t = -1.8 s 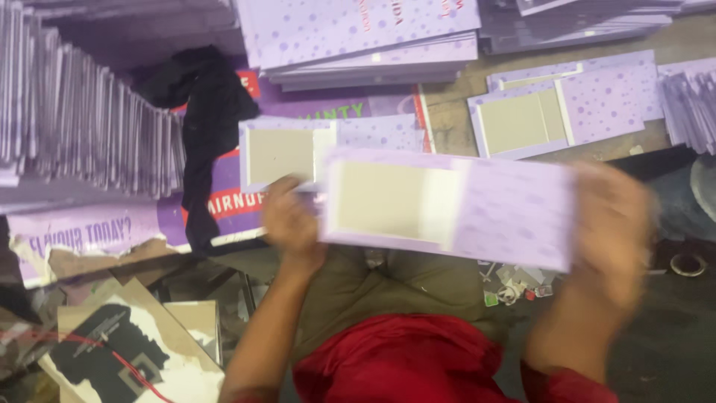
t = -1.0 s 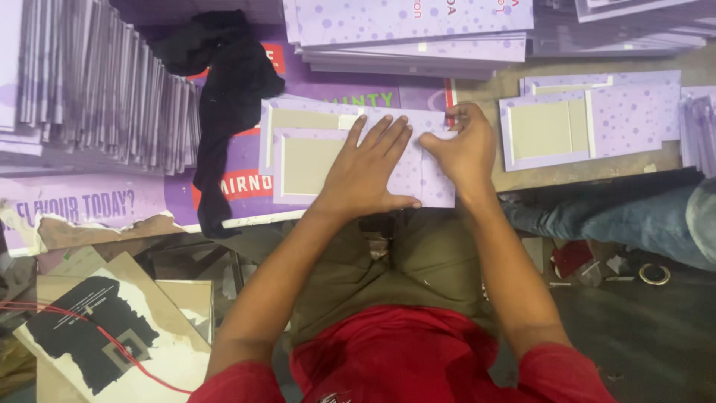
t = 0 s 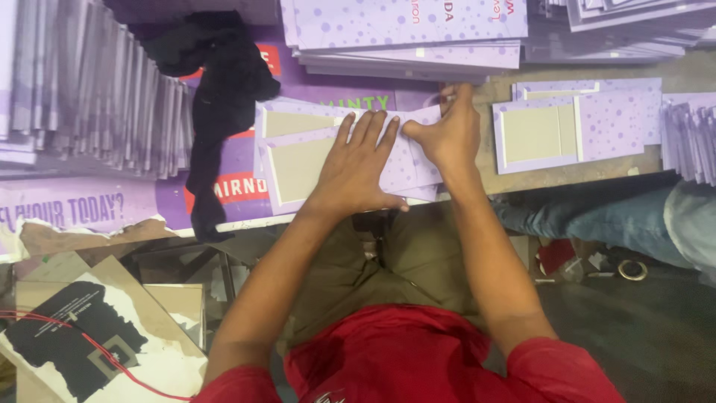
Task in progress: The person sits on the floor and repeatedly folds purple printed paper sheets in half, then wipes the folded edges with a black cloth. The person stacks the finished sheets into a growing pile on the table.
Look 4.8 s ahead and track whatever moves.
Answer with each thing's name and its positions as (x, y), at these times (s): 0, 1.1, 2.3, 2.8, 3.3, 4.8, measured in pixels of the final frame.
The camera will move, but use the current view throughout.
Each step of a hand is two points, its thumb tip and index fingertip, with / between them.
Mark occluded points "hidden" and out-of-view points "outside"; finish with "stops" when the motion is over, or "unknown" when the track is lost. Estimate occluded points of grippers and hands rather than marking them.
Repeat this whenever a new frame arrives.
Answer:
left hand: (403, 212)/(392, 122) (400, 210)/(387, 118) (362, 131)/(372, 90) (362, 136)/(351, 91) (372, 182)/(347, 135) (367, 211)/(379, 203)
right hand: (403, 125)/(444, 96) (407, 172)/(450, 148) (417, 168)/(429, 149) (415, 171)/(425, 157) (415, 169)/(430, 160) (418, 170)/(432, 155)

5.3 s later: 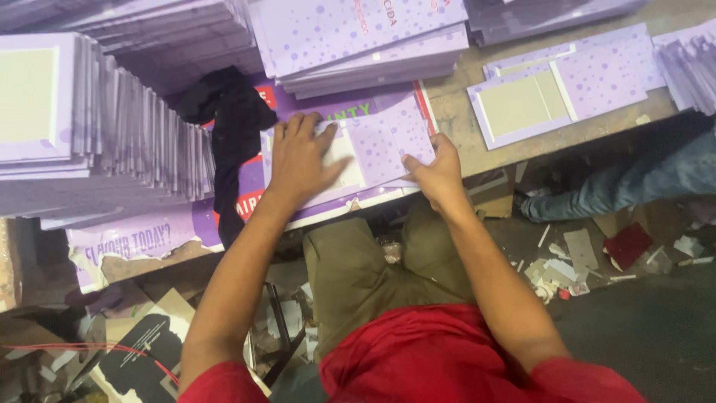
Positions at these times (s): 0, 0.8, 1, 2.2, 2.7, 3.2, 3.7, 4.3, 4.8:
purple dotted card with grey panel: (352, 157) (352, 145) (346, 131) (290, 127) hidden hidden hidden hidden hidden
purple dotted card with grey panel: (347, 151) (375, 119) (362, 110) hidden hidden hidden hidden hidden hidden
purple dotted card with grey panel: (558, 95) (558, 95) (558, 95) (558, 95) (558, 95) (558, 95) (542, 109) (467, 138) (337, 159)
left hand: (347, 161)/(332, 126) (376, 155)/(365, 129) (374, 147)/(360, 132) (258, 152)/(233, 120) unknown
right hand: (404, 154)/(415, 140) (411, 152)/(433, 117) (401, 140)/(426, 108) (349, 171)/(343, 116) (356, 212)/(353, 180) (602, 167)/(623, 167) (557, 116)/(616, 93) (539, 169)/(535, 157) (368, 164)/(389, 116)

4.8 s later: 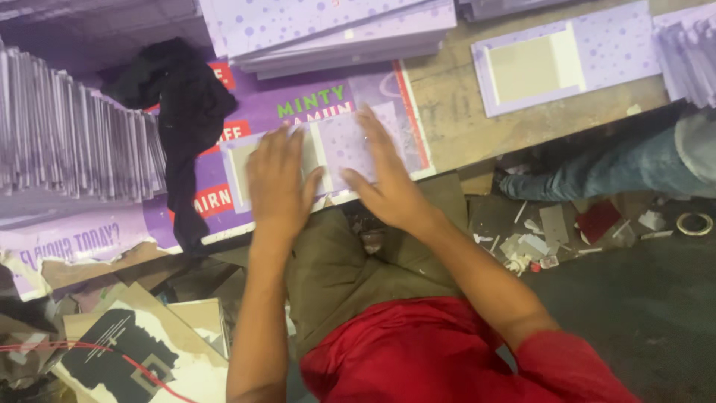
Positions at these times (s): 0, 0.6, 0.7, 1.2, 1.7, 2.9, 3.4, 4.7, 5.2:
purple dotted card with grey panel: (317, 160) (319, 159) (319, 158) (319, 158) (316, 157) (321, 146) (322, 145) (326, 146) (333, 132)
black cloth: (188, 112) (188, 112) (188, 112) (194, 109) (355, 168) (375, 161) (380, 154) (363, 142) (352, 220)
left hand: (311, 169)/(286, 131) (315, 179)/(274, 117) (307, 185)/(273, 118) (237, 142)/(214, 121) (347, 171)/(333, 154) (371, 164)/(375, 151) (380, 155)/(380, 150) (354, 110)/(343, 103) (376, 232)/(358, 185)
right hand: (353, 165)/(376, 109) (289, 180)/(285, 115) (311, 166)/(303, 106) (416, 153)/(427, 120) (392, 169)/(395, 154) (392, 166)/(394, 151) (390, 167)/(394, 155) (392, 177)/(398, 155) (376, 216)/(376, 179)

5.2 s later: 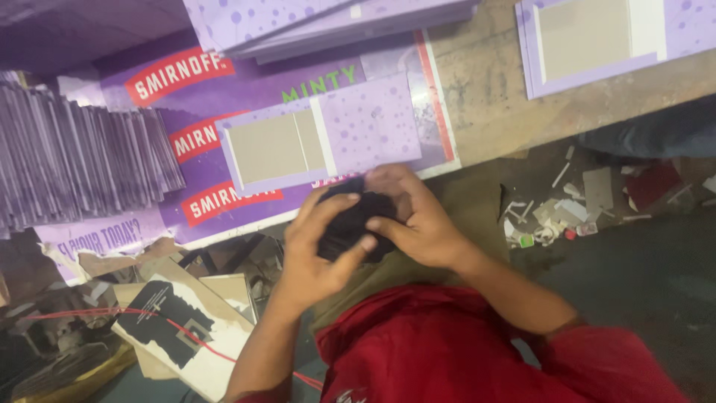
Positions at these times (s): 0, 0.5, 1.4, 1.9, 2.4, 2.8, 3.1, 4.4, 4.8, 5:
purple dotted card with grey panel: (320, 134) (316, 118) (323, 125) (321, 125) (323, 128) (332, 142) (326, 141) (322, 152) (330, 136) (329, 129)
black cloth: (352, 218) (380, 121) (378, 159) (372, 162) (371, 166) (380, 180) (377, 199) (263, 135) (260, 115) (257, 109)
left hand: (371, 245)/(350, 194) (382, 134)/(395, 94) (383, 131)/(391, 100) (379, 116)/(380, 86) (379, 109)/(373, 84) (376, 117)/(371, 91) (375, 138)/(377, 107) (362, 169)/(373, 138) (379, 140)/(371, 107) (376, 116)/(379, 98)
right hand: (376, 217)/(376, 177) (395, 152)/(402, 131) (397, 155)/(401, 121) (393, 154)/(397, 119) (397, 155)/(398, 119) (399, 153)/(400, 119) (399, 153)/(399, 121) (404, 159)/(396, 125) (400, 153)/(401, 120) (400, 152)/(401, 119)

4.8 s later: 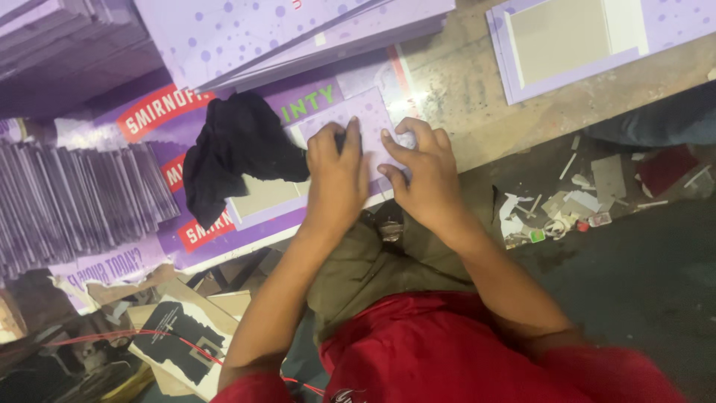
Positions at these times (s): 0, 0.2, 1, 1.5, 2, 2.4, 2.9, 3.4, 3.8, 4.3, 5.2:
purple dotted card with grey panel: (308, 159) (306, 153) (309, 154) (307, 155) (302, 156) (304, 157) (307, 160) (300, 172) (273, 190) (279, 190) (285, 183)
black cloth: (241, 143) (237, 138) (250, 139) (246, 140) (236, 130) (237, 134) (239, 137) (241, 145) (219, 163) (225, 155) (211, 149)
left hand: (361, 157)/(349, 126) (356, 134)/(357, 117) (359, 155)/(370, 141) (354, 132)/(362, 118) (341, 130)/(344, 122) (348, 136)/(350, 129) (351, 136)/(348, 113) (349, 177)/(332, 153) (305, 186)/(293, 172) (334, 178)/(337, 170) (310, 131)/(308, 118)
right hand: (384, 167)/(381, 135) (384, 167)/(382, 135) (383, 167)/(382, 133) (383, 171)/(382, 139) (383, 169)/(381, 139) (382, 170)/(381, 137) (384, 170)/(381, 137) (368, 161)/(397, 112) (339, 168)/(360, 148) (344, 161)/(347, 127) (347, 155)/(353, 137)

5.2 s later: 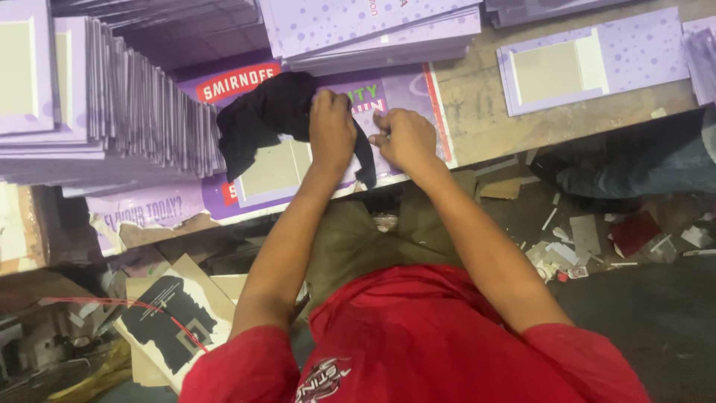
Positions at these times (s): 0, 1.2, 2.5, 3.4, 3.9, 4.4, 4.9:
purple dotted card with grey panel: (315, 158) (310, 169) (310, 163) (308, 169) (302, 159) (293, 157) (310, 151)
black cloth: (268, 114) (285, 135) (256, 138) (263, 139) (264, 129) (236, 147) (249, 143)
left hand: (347, 117)/(348, 106) (378, 169)/(384, 160) (313, 141)/(311, 138) (357, 158)/(366, 142) (310, 185)/(313, 187) (250, 191)/(259, 189) (252, 187)/(263, 182)
right hand: (371, 142)/(378, 130) (378, 136)/(382, 133) (377, 155)/(380, 132) (381, 174)/(379, 140) (387, 169)/(375, 120) (334, 168)/(359, 120) (344, 115)/(364, 93)

